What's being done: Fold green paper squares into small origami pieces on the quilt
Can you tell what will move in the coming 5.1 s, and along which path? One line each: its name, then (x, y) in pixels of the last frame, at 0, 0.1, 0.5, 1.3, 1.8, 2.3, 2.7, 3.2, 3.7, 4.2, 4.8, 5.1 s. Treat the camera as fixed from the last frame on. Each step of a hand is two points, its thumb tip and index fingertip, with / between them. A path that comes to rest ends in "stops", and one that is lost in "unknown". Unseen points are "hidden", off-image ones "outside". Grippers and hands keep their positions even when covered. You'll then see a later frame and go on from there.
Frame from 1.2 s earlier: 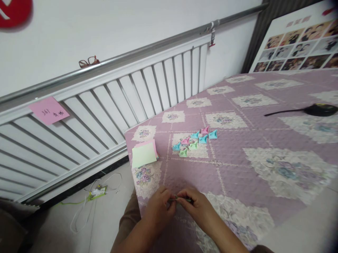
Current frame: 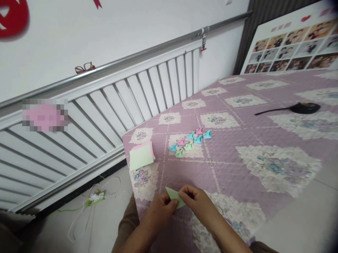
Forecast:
folded green paper: (175, 197) (176, 198) (177, 194) (176, 194) (170, 188) (170, 187) (177, 196) (178, 203) (179, 208) (179, 210) (178, 205) (175, 202)
left hand: (177, 201)/(178, 206) (177, 202)/(179, 206) (176, 206)/(180, 209) (179, 199)/(180, 201) (172, 193)/(172, 197) (170, 190)/(169, 196) (175, 195)/(175, 200) (177, 200)/(177, 206) (177, 204)/(179, 209) (176, 206)/(178, 211) (177, 201)/(174, 206) (174, 196)/(171, 196)
right hand: (180, 192)/(181, 198) (179, 193)/(179, 199) (181, 188)/(184, 197) (177, 190)/(180, 197) (179, 191)/(183, 198) (180, 190)/(184, 198) (181, 187)/(182, 196) (180, 196)/(179, 199) (177, 196)/(180, 201) (177, 197)/(179, 203) (175, 195)/(181, 196) (173, 198)/(177, 200)

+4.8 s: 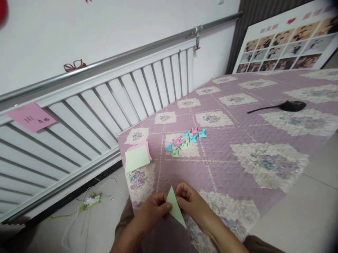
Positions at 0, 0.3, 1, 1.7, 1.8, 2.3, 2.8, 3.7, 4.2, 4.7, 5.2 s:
folded green paper: (175, 207) (171, 203) (170, 202) (171, 212) (171, 210) (172, 198) (172, 190) (179, 199) (178, 199) (176, 202) (175, 193)
left hand: (173, 203)/(171, 208) (171, 197)/(168, 197) (168, 192)/(167, 187) (169, 208)/(165, 208) (168, 207)/(164, 207) (172, 196)/(163, 197) (176, 197)/(173, 196) (179, 206)/(183, 204) (173, 209)/(176, 213) (169, 193)/(167, 199) (175, 197)/(174, 198)
right hand: (172, 197)/(178, 197) (170, 200)/(174, 201) (175, 204)/(170, 205) (174, 215)/(174, 216) (174, 212)/(175, 215) (174, 198)/(176, 202) (175, 196)/(178, 200) (179, 188)/(181, 194) (179, 187)/(183, 196) (176, 192)/(178, 197) (180, 188)/(184, 195)

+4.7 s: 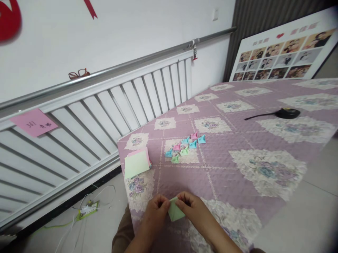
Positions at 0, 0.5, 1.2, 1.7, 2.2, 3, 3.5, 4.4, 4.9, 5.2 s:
folded green paper: (176, 210) (175, 201) (171, 195) (171, 194) (178, 208) (174, 206) (172, 205) (174, 204) (172, 206) (172, 207)
left hand: (168, 201)/(166, 207) (174, 205)/(174, 206) (174, 203)/(173, 209) (176, 202)/(175, 209) (178, 217)/(179, 221) (169, 222)/(177, 213) (172, 222)/(179, 213) (173, 230)/(178, 216) (168, 219)/(175, 220) (166, 206)/(171, 201)
right hand: (176, 200)/(178, 205) (179, 195)/(183, 203) (177, 196)/(180, 203) (177, 193)/(181, 206) (178, 197)/(179, 203) (174, 196)/(173, 200) (173, 196)/(176, 184) (180, 191)/(182, 180) (179, 206)/(178, 200) (178, 207)/(175, 199)

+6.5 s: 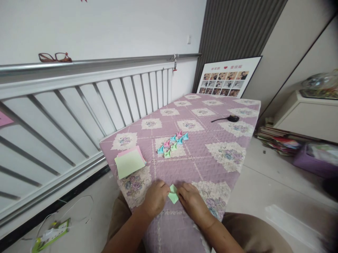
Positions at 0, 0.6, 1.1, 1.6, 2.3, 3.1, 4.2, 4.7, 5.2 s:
folded green paper: (173, 195) (173, 194) (173, 194) (173, 194) (172, 194) (172, 194) (174, 193) (174, 197) (174, 204)
left hand: (167, 191)/(169, 194) (168, 196)/(167, 199) (167, 196)/(168, 196) (167, 197)/(167, 200) (166, 201)/(168, 200) (166, 208)/(172, 199) (170, 194)/(169, 189) (170, 194)/(171, 197) (166, 202)/(169, 207)
right hand: (178, 191)/(179, 198) (178, 195)/(180, 202) (179, 195)/(179, 202) (178, 196)/(177, 200) (176, 206)/(171, 195) (178, 210)/(178, 197) (179, 196)/(177, 185) (178, 197)/(180, 199) (176, 204)/(175, 207)

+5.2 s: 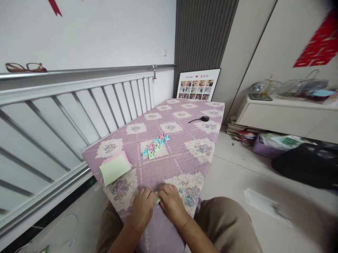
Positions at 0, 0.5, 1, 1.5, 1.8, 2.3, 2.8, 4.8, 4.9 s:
left hand: (151, 197)/(153, 201) (149, 205)/(152, 207) (149, 200)/(149, 205) (150, 198)/(148, 203) (150, 199)/(148, 203) (148, 199)/(148, 200) (156, 206)/(158, 204) (147, 207)/(151, 201) (145, 209)/(151, 201)

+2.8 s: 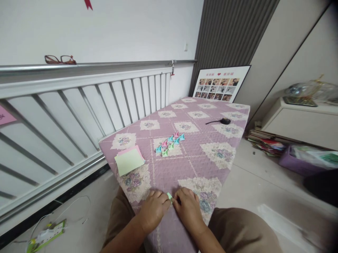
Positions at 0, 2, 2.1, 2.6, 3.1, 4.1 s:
left hand: (169, 205)/(171, 204) (159, 205)/(164, 200) (158, 206)/(164, 200) (166, 203)/(168, 199) (165, 202)/(167, 200) (166, 206)/(169, 199)

